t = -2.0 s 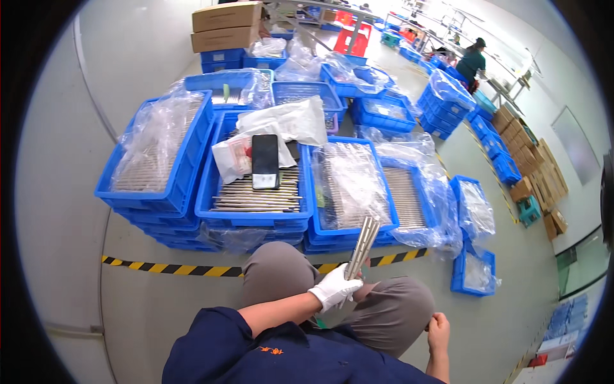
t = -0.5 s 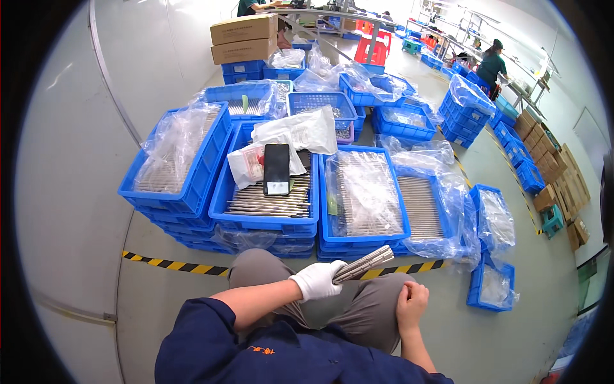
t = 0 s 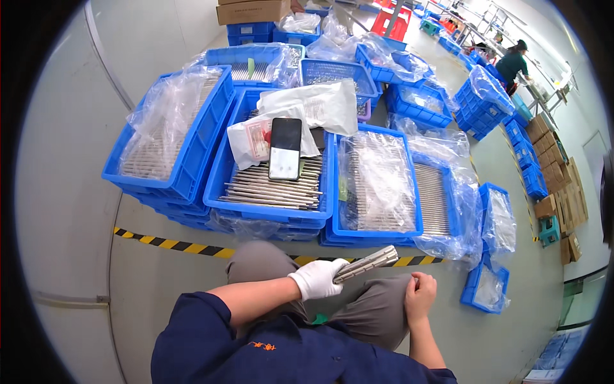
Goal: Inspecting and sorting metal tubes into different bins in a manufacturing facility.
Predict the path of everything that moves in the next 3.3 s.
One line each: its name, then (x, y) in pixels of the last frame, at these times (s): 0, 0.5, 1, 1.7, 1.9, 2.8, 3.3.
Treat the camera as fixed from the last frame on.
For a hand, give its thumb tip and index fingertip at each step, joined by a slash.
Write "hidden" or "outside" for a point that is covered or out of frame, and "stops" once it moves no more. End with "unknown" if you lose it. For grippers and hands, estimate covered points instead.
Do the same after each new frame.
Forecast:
bundle of steel tubes: (365, 265) (374, 263) (361, 258) (177, 44) (200, 49) (213, 78) hidden
left hand: (343, 283)/(348, 266) (352, 282)/(358, 267) (357, 284)/(346, 268) (168, 57)/(170, 57) (192, 58)/(189, 61) (222, 87)/(217, 76) (218, 83)/(220, 75)
right hand: (414, 279)/(415, 276) (406, 270)/(406, 268) (398, 286)/(398, 285) (286, 83)/(300, 84) (284, 86)/(300, 88) stops

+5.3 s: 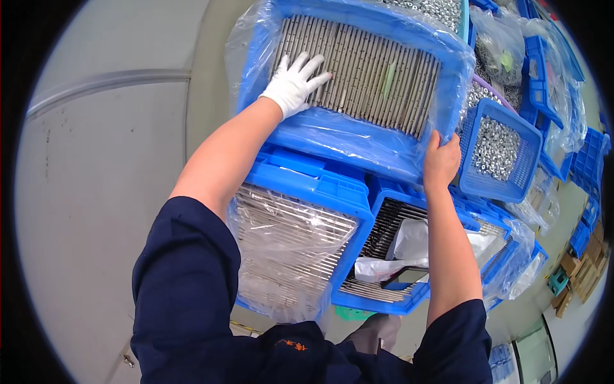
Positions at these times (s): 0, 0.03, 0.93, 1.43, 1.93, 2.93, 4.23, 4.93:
left hand: (305, 102)/(329, 73) (306, 101)/(328, 72) (367, 127)/(375, 107) (393, 118)/(399, 115) (409, 132)/(424, 117) (276, 81)/(298, 59) (307, 353)/(306, 346) (456, 329)/(463, 324)

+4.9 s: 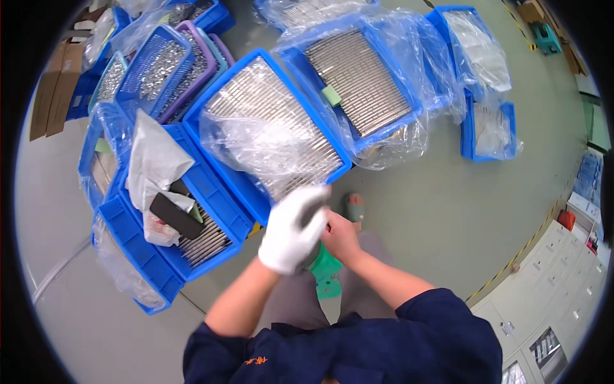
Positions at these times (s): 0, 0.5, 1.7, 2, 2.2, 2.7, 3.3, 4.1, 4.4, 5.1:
bundle of steel tubes: hidden hidden hidden (371, 123) (384, 104) (374, 98) (248, 199) (271, 201) (260, 209) (256, 208)
left hand: (324, 211)/(324, 191) (376, 126)/(365, 114) (382, 124)/(363, 123) (375, 136)/(367, 124) (371, 105)/(370, 102) (364, 115)/(356, 109) (271, 223)/(274, 213) (290, 231)/(293, 222) (284, 236)/(285, 226) (278, 236)/(279, 225)
right hand: (316, 224)/(318, 221) (339, 237)/(340, 233) (381, 236)/(378, 237) (381, 236)/(378, 237) (382, 235)/(379, 236) (360, 226)/(356, 227) (303, 212)/(289, 203) (354, 164)/(342, 153) (341, 185)/(327, 172) (336, 192)/(327, 181)

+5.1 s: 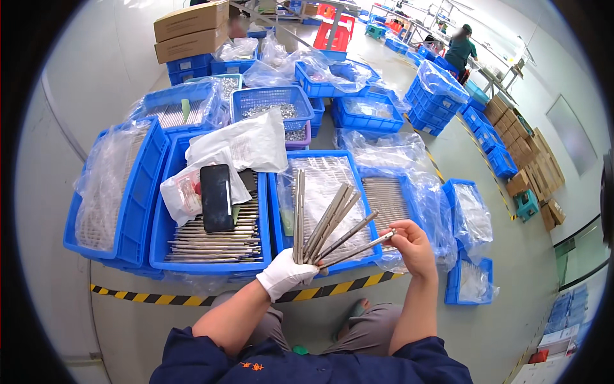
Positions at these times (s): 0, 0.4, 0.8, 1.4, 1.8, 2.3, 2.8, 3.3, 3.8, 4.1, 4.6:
bundle of steel tubes: (317, 230) (321, 224) (323, 222) (324, 222) (321, 219) (312, 211) (334, 235) (331, 231) (330, 229) (323, 229) (324, 227)
left hand: (318, 268)/(321, 262) (322, 262)/(324, 260) (326, 256)/(328, 253) (329, 257)/(330, 253) (327, 254)/(330, 251) (319, 248)/(322, 241) (331, 268)/(327, 265) (330, 266)/(326, 262) (335, 261)/(333, 260) (329, 257)/(329, 256) (331, 264)/(333, 254)
right hand: (394, 236)/(391, 224) (400, 229)/(397, 222) (333, 254)/(330, 243) (337, 248)/(336, 242) (331, 268)/(326, 267) (319, 314)/(313, 314) (406, 236)/(399, 228) (396, 239)/(397, 230) (336, 257)/(338, 248) (335, 254)/(333, 246) (333, 267)/(325, 272)

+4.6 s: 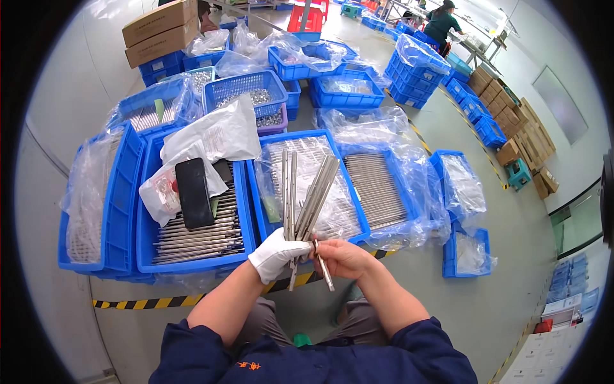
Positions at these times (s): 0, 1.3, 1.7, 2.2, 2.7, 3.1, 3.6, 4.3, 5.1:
bundle of steel tubes: (302, 209) (310, 218) (302, 215) (290, 210) (279, 202) (303, 223) stops
left hand: (312, 247)/(315, 236) (314, 250)/(309, 250) (314, 242)/(313, 239) (306, 234)/(310, 226) (291, 229)/(296, 214) (307, 253)/(315, 247) (305, 257)/(313, 252) (308, 255)/(315, 251) (303, 258)/(309, 253)
right hand: (317, 250)/(310, 256) (360, 207)/(353, 201) (327, 225)/(321, 220) (312, 252)/(309, 254) (292, 318)/(288, 318) (380, 197)/(372, 191) (367, 210)/(365, 205) (370, 210)/(366, 202) (367, 223)/(366, 216)

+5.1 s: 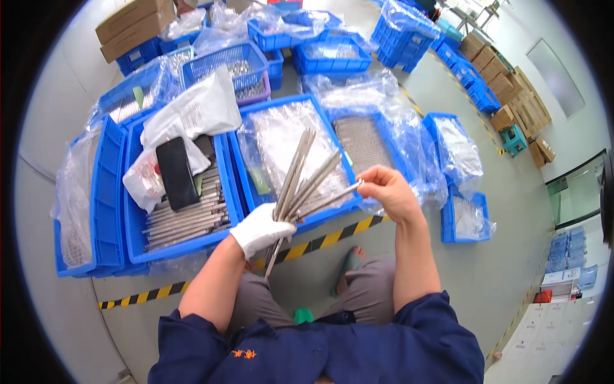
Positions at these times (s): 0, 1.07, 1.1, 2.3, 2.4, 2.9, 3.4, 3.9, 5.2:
bundle of steel tubes: (295, 195) (277, 178) (276, 180) (307, 203) (307, 203) (298, 201) (290, 197) (283, 193) (293, 203)
left hand: (294, 229)/(300, 224) (297, 206)/(300, 201) (296, 207)/(301, 202) (318, 232)/(322, 228) (318, 233)/(321, 229) (312, 222)/(314, 218) (310, 221)/(310, 207) (301, 215)/(304, 196) (312, 224)/(313, 225)
right hand: (359, 188)/(357, 180) (328, 199)/(321, 202) (319, 208)/(312, 213) (366, 167)/(357, 166) (364, 171)/(357, 169) (331, 192)/(326, 189) (314, 202)/(309, 200) (302, 232)/(297, 236) (365, 172)/(354, 168)

